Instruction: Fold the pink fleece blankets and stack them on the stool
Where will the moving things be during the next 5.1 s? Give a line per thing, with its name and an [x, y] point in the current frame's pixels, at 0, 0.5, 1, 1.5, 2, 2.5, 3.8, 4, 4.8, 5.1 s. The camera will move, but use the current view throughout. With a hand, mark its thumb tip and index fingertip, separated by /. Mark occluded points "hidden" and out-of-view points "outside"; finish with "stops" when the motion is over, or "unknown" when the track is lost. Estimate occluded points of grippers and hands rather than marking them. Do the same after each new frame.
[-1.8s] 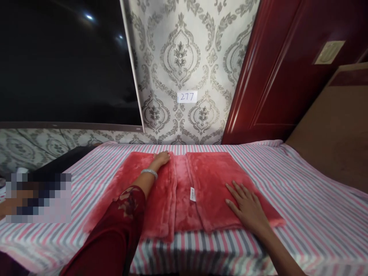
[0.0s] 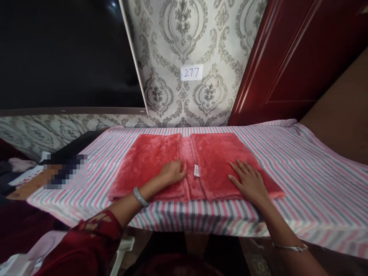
left hand: [183, 169]/[180, 168] [181, 175]/[178, 174] [179, 160]/[179, 164] [189, 161]/[183, 149] [195, 182]/[189, 164] [195, 209]/[197, 188] [169, 193]/[173, 187] [162, 181]/[164, 183] [161, 189]/[162, 181] [147, 188]/[151, 184]
right hand: [229, 175]/[229, 163] [229, 175]/[229, 163] [229, 175]/[229, 163] [228, 174]/[229, 163] [220, 171]/[220, 160] [205, 175]/[205, 164] [187, 195]/[180, 174] [186, 199]/[180, 175] [186, 180]/[179, 179] [189, 179]/[181, 178]

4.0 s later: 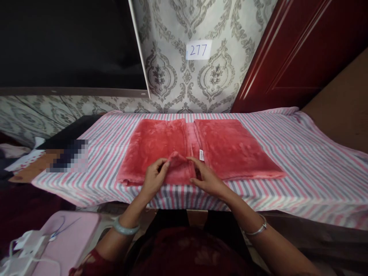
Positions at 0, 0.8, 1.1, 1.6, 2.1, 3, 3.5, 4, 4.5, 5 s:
left hand: [169, 162]/[171, 165] [169, 170]/[169, 163] [154, 170]/[157, 166] [170, 183]/[173, 170] [178, 140]/[178, 141] [180, 120]/[179, 121] [180, 119]/[179, 119] [186, 141]/[194, 140] [189, 151]/[189, 155] [189, 161]/[188, 164]
right hand: [192, 179]/[186, 158] [192, 162]/[185, 162] [195, 161]/[187, 161] [196, 172]/[191, 173] [195, 173]/[190, 174] [195, 173]/[189, 174] [196, 172]/[189, 173] stops

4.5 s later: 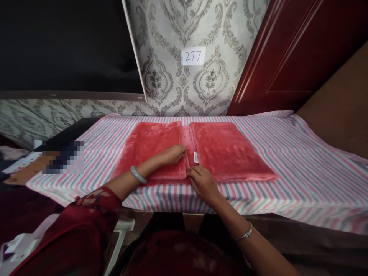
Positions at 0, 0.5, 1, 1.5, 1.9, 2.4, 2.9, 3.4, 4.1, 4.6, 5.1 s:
left hand: [184, 154]/[184, 158] [182, 163]/[181, 166] [178, 173]/[180, 175] [180, 181]/[185, 173] [174, 187]/[184, 181] [163, 175]/[167, 163] [169, 177]/[169, 163] [152, 136]/[152, 128] [154, 139]/[151, 132] stops
right hand: [190, 176]/[186, 178] [190, 177]/[186, 175] [191, 176]/[187, 178] [191, 178]/[187, 180] [180, 182]/[177, 169] [180, 178]/[177, 172] [171, 160]/[171, 148] [163, 137]/[164, 127] [166, 130]/[171, 128] [179, 125]/[178, 125] [166, 131]/[171, 124]

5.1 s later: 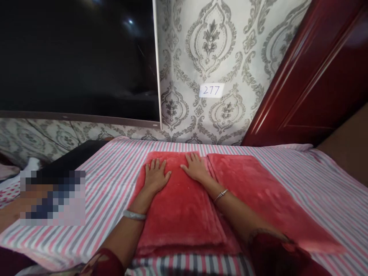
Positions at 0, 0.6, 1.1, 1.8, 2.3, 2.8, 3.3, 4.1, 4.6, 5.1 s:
pink fleece blanket: [216, 199] [216, 199] [215, 203] [235, 221] [251, 212] [258, 199] [261, 193] [242, 195] [235, 191] [233, 190]
left hand: [169, 171]/[164, 161] [168, 170]/[163, 160] [147, 175]/[141, 170] [167, 183]/[164, 167] [170, 172]/[165, 160] [214, 185]/[205, 176] [249, 190]/[235, 175] [204, 188]/[197, 177] [251, 231]/[257, 218] [242, 225]/[247, 221]
right hand: [182, 162]/[187, 152] [178, 185]/[185, 169] [180, 201]/[185, 182] [166, 172]/[170, 161] [198, 156]/[191, 149] unknown

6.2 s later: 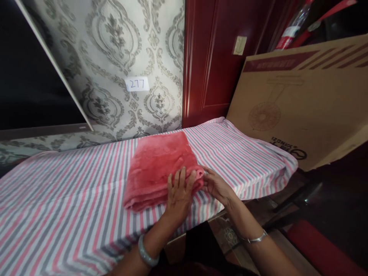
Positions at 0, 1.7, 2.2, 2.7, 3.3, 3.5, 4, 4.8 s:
pink fleece blanket: [163, 169] [121, 143] [147, 181] stops
left hand: [190, 187]/[193, 172] [35, 162]/[24, 148] [78, 206]/[88, 200] [91, 202]/[90, 194] [139, 156]/[132, 150] [139, 159]/[132, 154] [129, 159]/[121, 155] [114, 154]/[110, 158]
right hand: [201, 175]/[200, 167] [192, 132]/[193, 116] [184, 173]/[182, 168] [183, 170]/[185, 161] [149, 154]/[151, 149] [151, 157]/[153, 151] [157, 154]/[160, 149] [171, 150]/[175, 143]

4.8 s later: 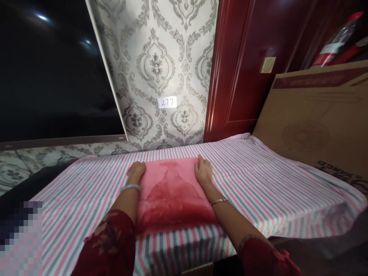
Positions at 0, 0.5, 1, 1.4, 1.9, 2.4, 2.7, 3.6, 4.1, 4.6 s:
left hand: [143, 162]/[139, 165] [141, 163]/[141, 167] [138, 164]/[137, 168] [139, 162]/[139, 167] [133, 199]/[129, 205] [125, 203]/[124, 211] [126, 224]/[119, 209] [120, 235]/[122, 214] [137, 218]/[142, 205] [144, 214]/[147, 203]
right hand: [197, 163]/[200, 156] [195, 157]/[194, 157] [199, 159]/[197, 159] [199, 162]/[200, 157] [209, 186]/[208, 187] [211, 187]/[215, 194] [218, 207]/[219, 187] [228, 217]/[218, 201] [220, 195]/[218, 190] [210, 183]/[212, 180]

